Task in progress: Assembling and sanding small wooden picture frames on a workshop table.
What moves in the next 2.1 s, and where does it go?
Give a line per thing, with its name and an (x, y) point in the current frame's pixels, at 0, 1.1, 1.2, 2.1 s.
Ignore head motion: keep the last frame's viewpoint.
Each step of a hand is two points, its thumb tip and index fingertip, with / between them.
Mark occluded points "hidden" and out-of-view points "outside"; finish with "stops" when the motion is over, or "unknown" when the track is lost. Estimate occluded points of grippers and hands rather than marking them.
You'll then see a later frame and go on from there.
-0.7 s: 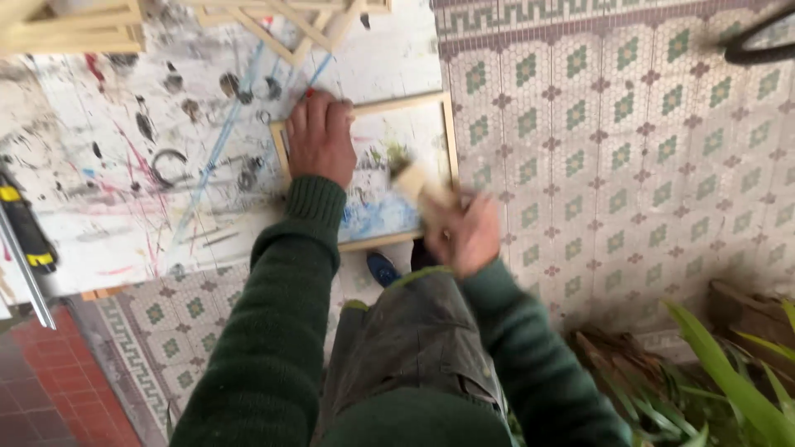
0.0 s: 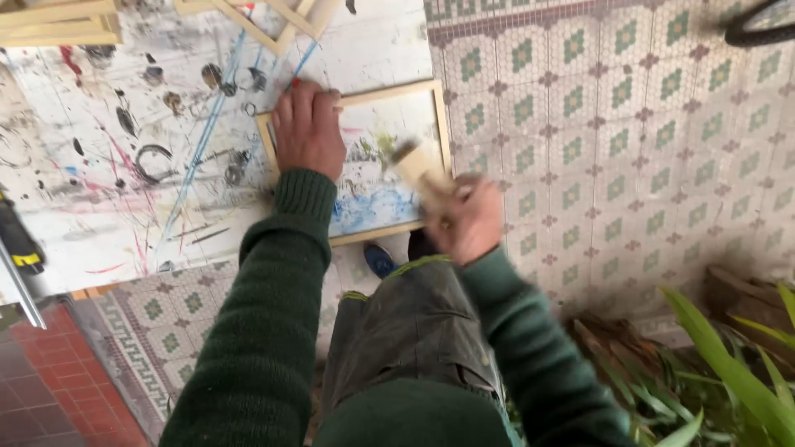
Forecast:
wooden sanding block: (426, 178) (420, 177) (408, 225) (458, 200)
right hand: (440, 215)/(435, 188) (438, 211)/(433, 187) (434, 243)/(420, 220) (459, 224)/(456, 201)

